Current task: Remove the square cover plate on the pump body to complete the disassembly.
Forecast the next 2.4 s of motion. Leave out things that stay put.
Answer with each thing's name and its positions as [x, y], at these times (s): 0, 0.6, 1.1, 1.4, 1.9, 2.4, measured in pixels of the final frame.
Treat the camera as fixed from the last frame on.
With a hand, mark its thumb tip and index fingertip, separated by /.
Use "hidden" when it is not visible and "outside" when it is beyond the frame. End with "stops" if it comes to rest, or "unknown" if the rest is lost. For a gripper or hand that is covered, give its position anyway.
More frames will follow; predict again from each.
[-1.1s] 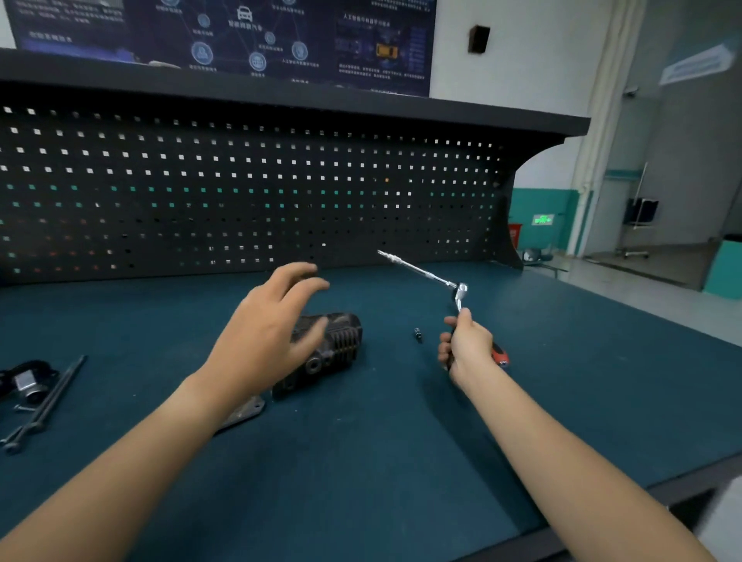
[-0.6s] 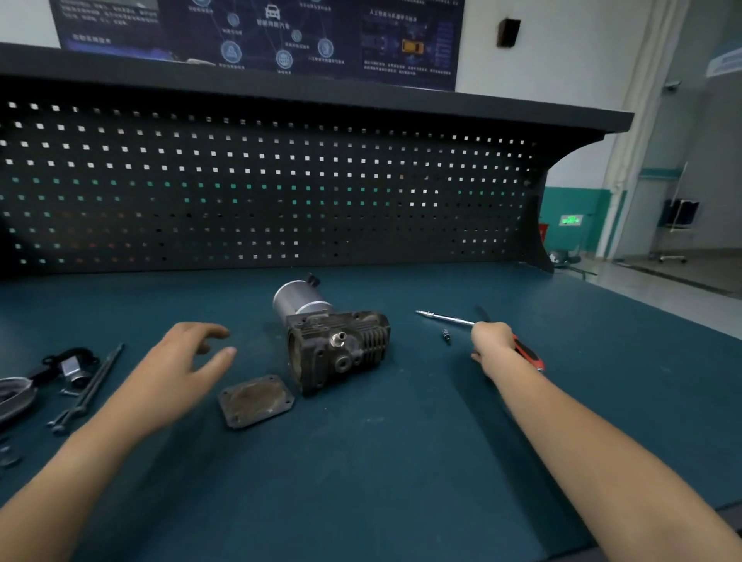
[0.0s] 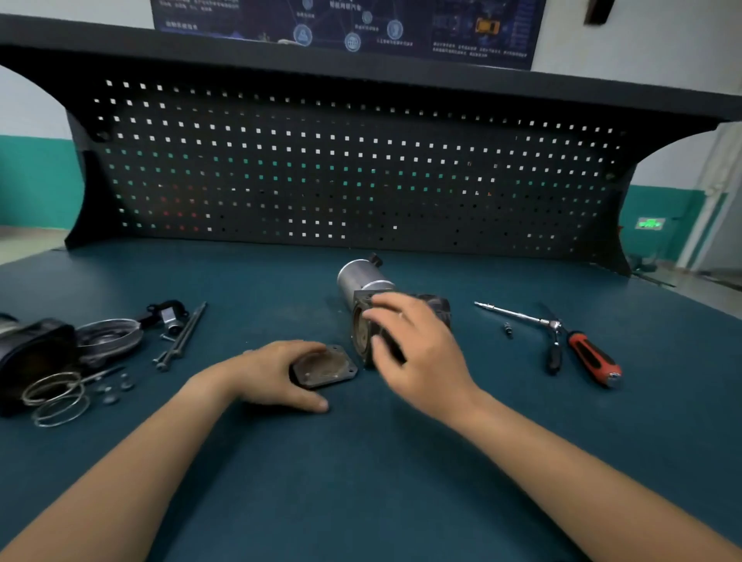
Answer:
square metal cover plate: [323, 366] [299, 332] [195, 267] outside outside outside
small dark screws: hidden [314, 376] [321, 379] [249, 419] [142, 384] [123, 386]
left hand: [324, 401]/[325, 343] [297, 306]/[303, 335] [159, 266]/[172, 287] outside outside [60, 345]/[54, 316]
right hand: [380, 326]/[371, 307] [297, 378]/[307, 374] [299, 380]/[296, 371] [223, 430]/[219, 428] [136, 390]/[132, 379] [316, 294]/[336, 262]

